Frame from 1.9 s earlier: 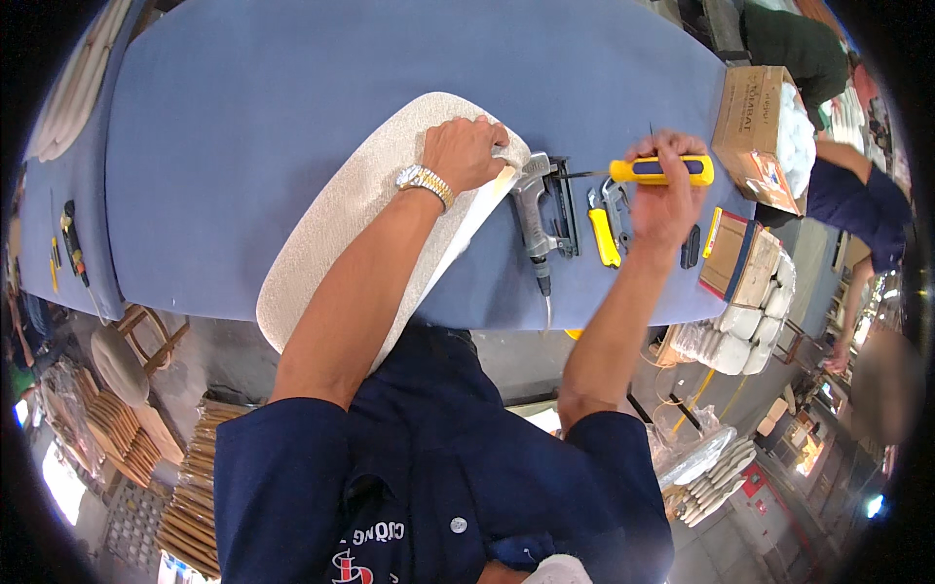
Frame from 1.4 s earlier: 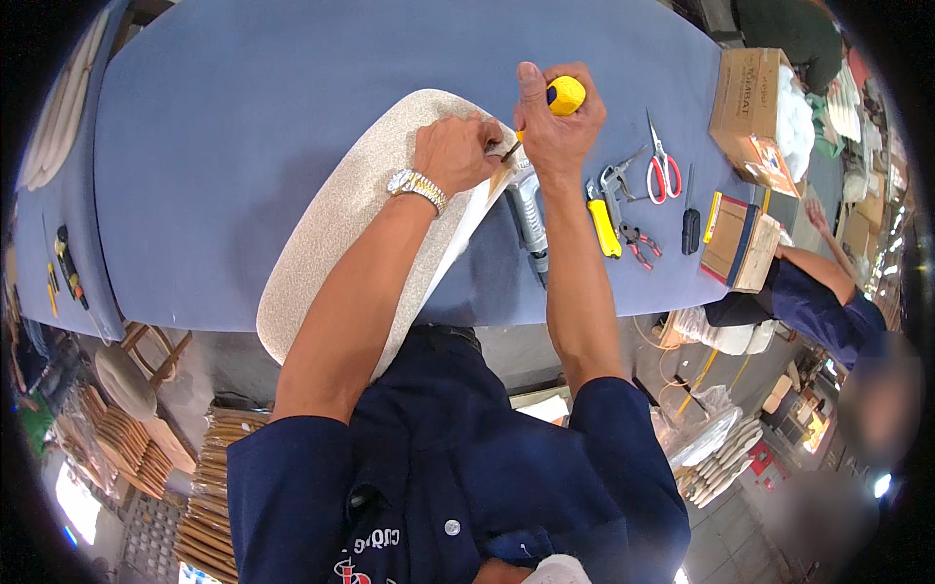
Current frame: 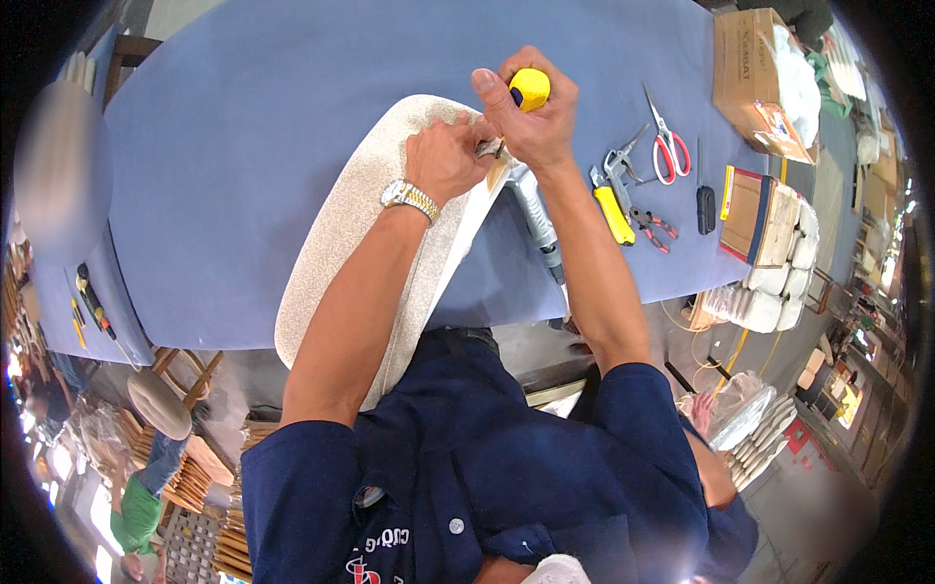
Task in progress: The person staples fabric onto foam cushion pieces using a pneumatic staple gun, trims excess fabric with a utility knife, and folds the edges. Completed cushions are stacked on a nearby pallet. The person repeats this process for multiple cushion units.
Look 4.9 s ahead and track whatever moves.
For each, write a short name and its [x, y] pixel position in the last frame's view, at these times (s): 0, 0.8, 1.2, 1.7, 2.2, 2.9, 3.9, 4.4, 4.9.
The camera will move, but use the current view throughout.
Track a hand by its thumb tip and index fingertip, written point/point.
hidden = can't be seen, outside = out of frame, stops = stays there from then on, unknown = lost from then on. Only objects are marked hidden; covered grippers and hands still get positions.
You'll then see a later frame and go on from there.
beige fabric-covered foam cushion: [384, 241] [395, 217] [304, 289] [237, 372] [241, 377] [286, 207] [289, 203] [288, 196] [291, 195]
yellow and blue screwdriver: [526, 92] [599, 87] [596, 144] stops
yellow utility knife: [612, 212] [612, 212] [612, 212] [612, 212] [612, 212] [612, 212] [590, 201] [617, 203] [593, 179]
left hand: [493, 152]/[476, 139] [519, 151]/[515, 126] [282, 196]/[265, 158] [189, 343]/[159, 333] [201, 348]/[171, 341] [237, 372]/[184, 377] [276, 348]/[247, 340] [269, 343]/[239, 333] [273, 342]/[251, 319]
right hand: [470, 75]/[495, 88] [596, 96]/[612, 86] [526, 155]/[532, 137] [220, 364]/[182, 312] [210, 340]/[204, 330] [216, 388]/[215, 376] [589, 218]/[606, 204] [601, 202]/[613, 196] [581, 179]/[584, 176]

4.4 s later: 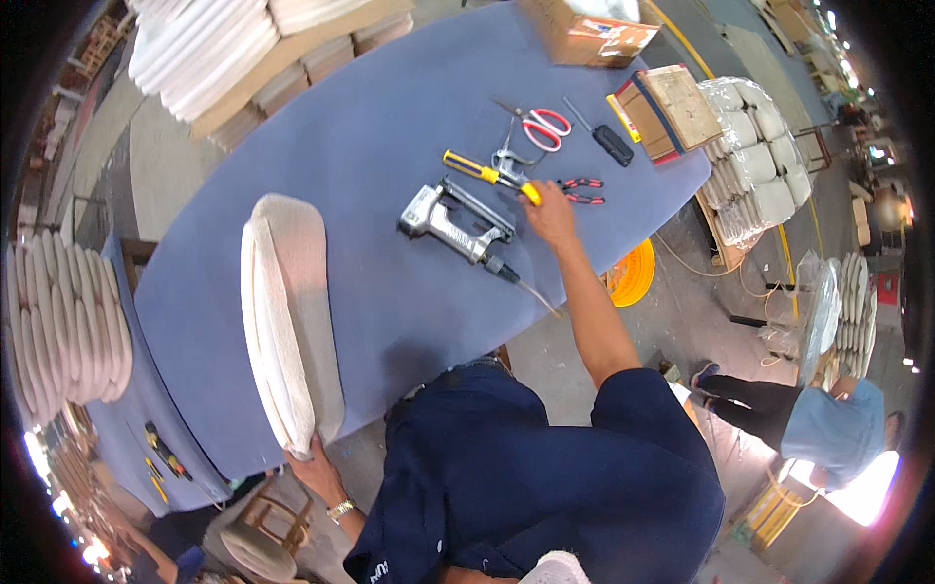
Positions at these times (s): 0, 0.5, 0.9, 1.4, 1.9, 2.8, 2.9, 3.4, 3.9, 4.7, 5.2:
beige fabric-covered foam cushion: [289, 321] [288, 316] [288, 316] [303, 319] [300, 321] [292, 373] [292, 374] [292, 364] [296, 358] [310, 380] [295, 389]
yellow utility knife: [532, 194] [500, 190] [525, 191] [437, 313] [304, 400] [323, 432] [323, 432] [320, 434] [318, 436] [339, 435] [315, 449]
left hand: [312, 435]/[289, 436] [313, 431]/[293, 421] [311, 424]/[288, 419] [327, 433]/[305, 425] [333, 430]/[303, 407] [342, 456]/[311, 442] [339, 454]/[313, 441] [325, 438]/[320, 431] [324, 432]/[322, 425] [365, 434]/[332, 434] [345, 433]/[315, 432]
right hand: [520, 203]/[527, 192] [492, 197]/[497, 194] [512, 197]/[521, 193] [416, 310]/[422, 308] [303, 400]/[306, 383] [325, 424]/[323, 418] [324, 422]/[323, 416] [321, 423]/[320, 419] [333, 428]/[327, 398] [359, 426]/[343, 401] [332, 431]/[319, 408]

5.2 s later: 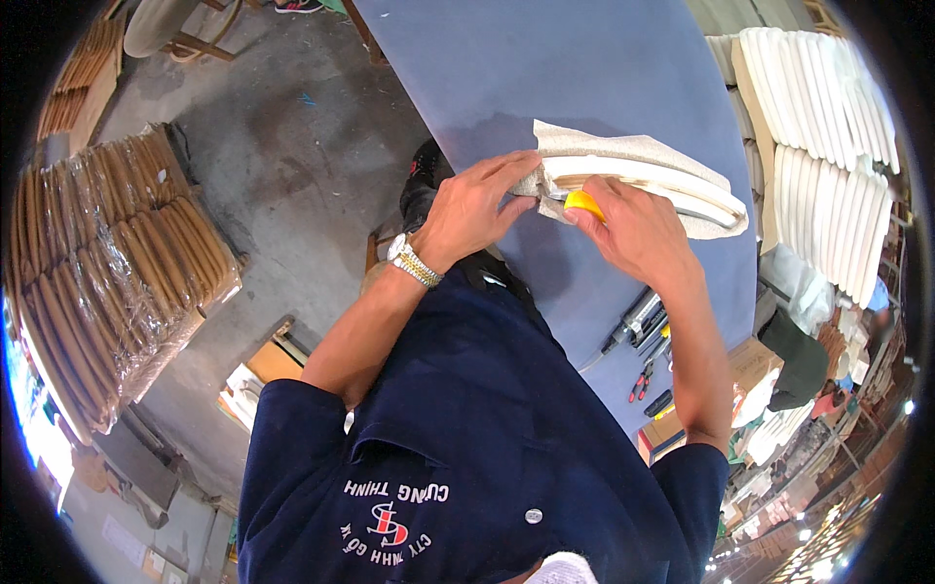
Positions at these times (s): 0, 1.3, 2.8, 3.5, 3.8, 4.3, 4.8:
beige fabric-covered foam cushion: [631, 181] [647, 188] [624, 193] [623, 166] [635, 165] [642, 157] [635, 163]
yellow utility knife: [583, 204] [662, 321] [668, 353] stops
left hand: [528, 202]/[537, 158] [524, 193]/[535, 152] [528, 218]/[531, 171] [531, 203]/[553, 163] [529, 189]/[551, 152] [541, 165]/[527, 125] [527, 160]/[527, 122]
right hand: [570, 211]/[592, 195] [666, 307]/[653, 312] [543, 197]/[556, 210] [567, 189]/[566, 207] [563, 188]/[553, 208] [551, 167]/[540, 185] [528, 172]/[525, 177]

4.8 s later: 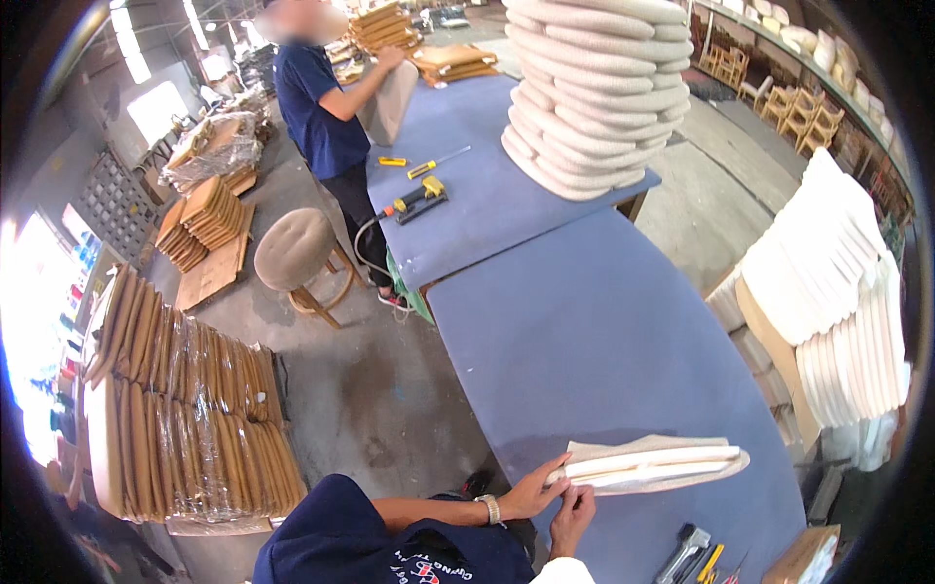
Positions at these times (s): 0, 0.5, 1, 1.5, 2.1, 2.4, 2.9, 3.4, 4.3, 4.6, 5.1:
beige fabric-covered foam cushion: [647, 466] [650, 475] [653, 483] [647, 484] [642, 487] [640, 488] [635, 488] [647, 490] [602, 499] stops
yellow utility knife: outside outside outside outside outside outside outside outside outside [720, 575] [647, 541]
silver pneumatic staple gun: [684, 556] [689, 548] [703, 537] [590, 549] [576, 535] [574, 536] [571, 534] [634, 574] stops
left hand: [565, 482]/[568, 453] [567, 493]/[570, 467] [575, 501]/[586, 471] [567, 510]/[584, 475] [549, 520]/[582, 478] [546, 525]/[581, 481] [549, 521]/[582, 481] [570, 511]/[582, 481] [521, 481]/[506, 448] [522, 464]/[496, 445] [531, 467]/[514, 463]
right hand: [567, 489]/[566, 492] [660, 551]/[685, 556] [699, 536]/[704, 536] [561, 558]/[579, 547] [559, 550]/[570, 540] [553, 552]/[566, 543] [552, 546]/[566, 536] [625, 580]/[643, 575] [703, 566]/[710, 564] [718, 555]/[726, 551] [670, 486]/[677, 460]

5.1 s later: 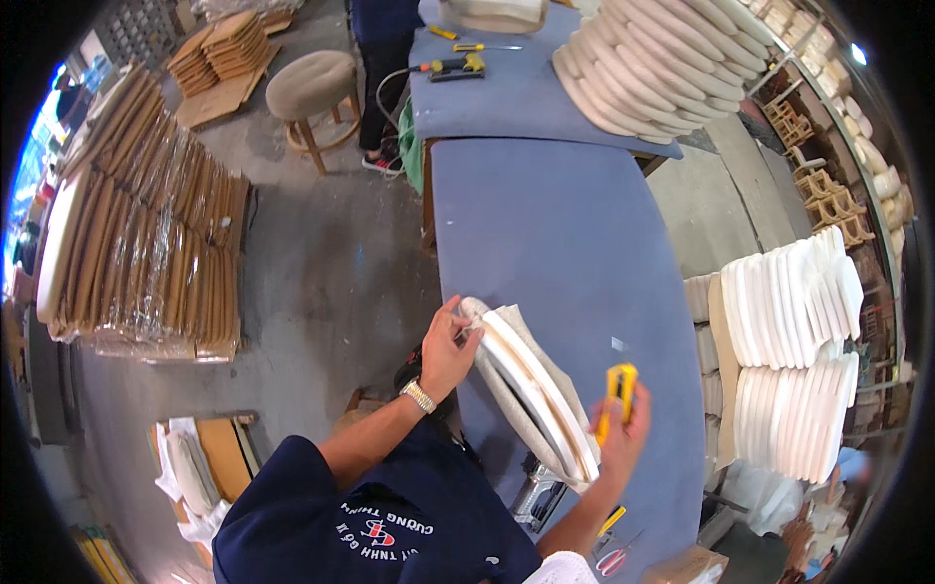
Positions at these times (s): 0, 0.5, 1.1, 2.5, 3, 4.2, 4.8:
beige fabric-covered foam cushion: [532, 394] [517, 391] [520, 388] [533, 387] [536, 378] [605, 393] [605, 393]
yellow utility knife: [617, 397] [498, 320] [499, 302] [534, 319] [555, 325] [604, 552] [604, 552]
small fabric scrap: hidden hidden hidden hidden [476, 314] [583, 523] outside
left hand: [479, 333]/[463, 323] [477, 331]/[460, 334] [482, 331]/[472, 332] [486, 323]/[477, 325] [482, 324]/[472, 325] [579, 524]/[584, 521] [540, 415]/[567, 403]
right hand: [612, 400]/[624, 379] [512, 356]/[522, 342] [521, 349]/[520, 327] [533, 344]/[526, 321] [552, 338]/[556, 312] [586, 531]/[578, 520] outside

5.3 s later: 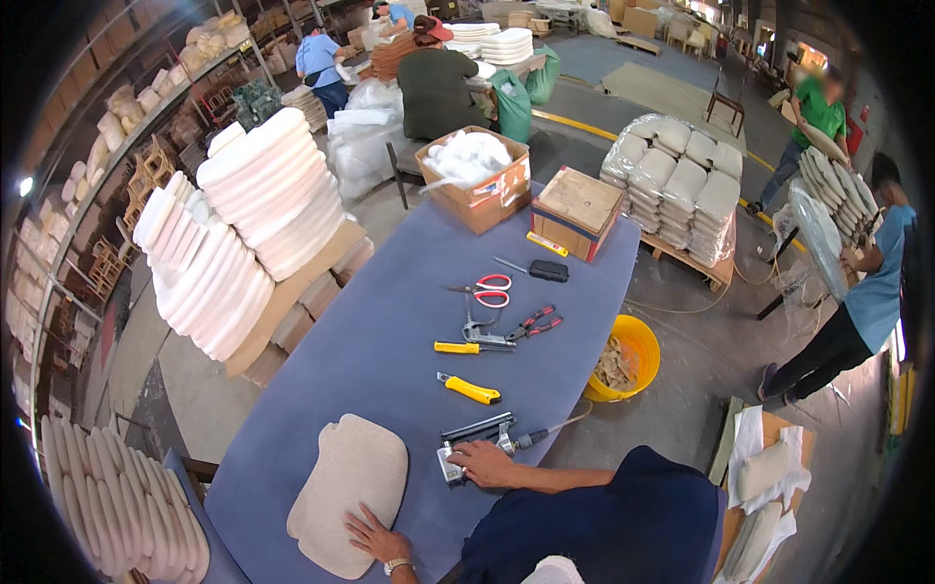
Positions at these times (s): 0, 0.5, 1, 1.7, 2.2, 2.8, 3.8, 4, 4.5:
beige fabric-covered foam cushion: [351, 493] [337, 486] [309, 472] [313, 509] [316, 582] [305, 536] [389, 488] [386, 479] [332, 460]
silver pneumatic staple gun: [476, 450] [491, 414] [497, 390] stops
left hand: [388, 536]/[358, 508] [356, 531]/[329, 498] [317, 483]/[284, 465] [281, 532]/[260, 511] [235, 551]/[253, 529] [250, 525]/[233, 497] [338, 469]/[347, 472] [328, 439]/[307, 433] [308, 417]/[314, 415]
right hand: [466, 477]/[446, 456] [486, 436]/[474, 413] [498, 407]/[488, 382] [324, 484]/[284, 438] [347, 562]/[292, 540] [287, 495]/[308, 497] [322, 412]/[335, 422] [328, 403]/[341, 414] [320, 420]/[336, 425]

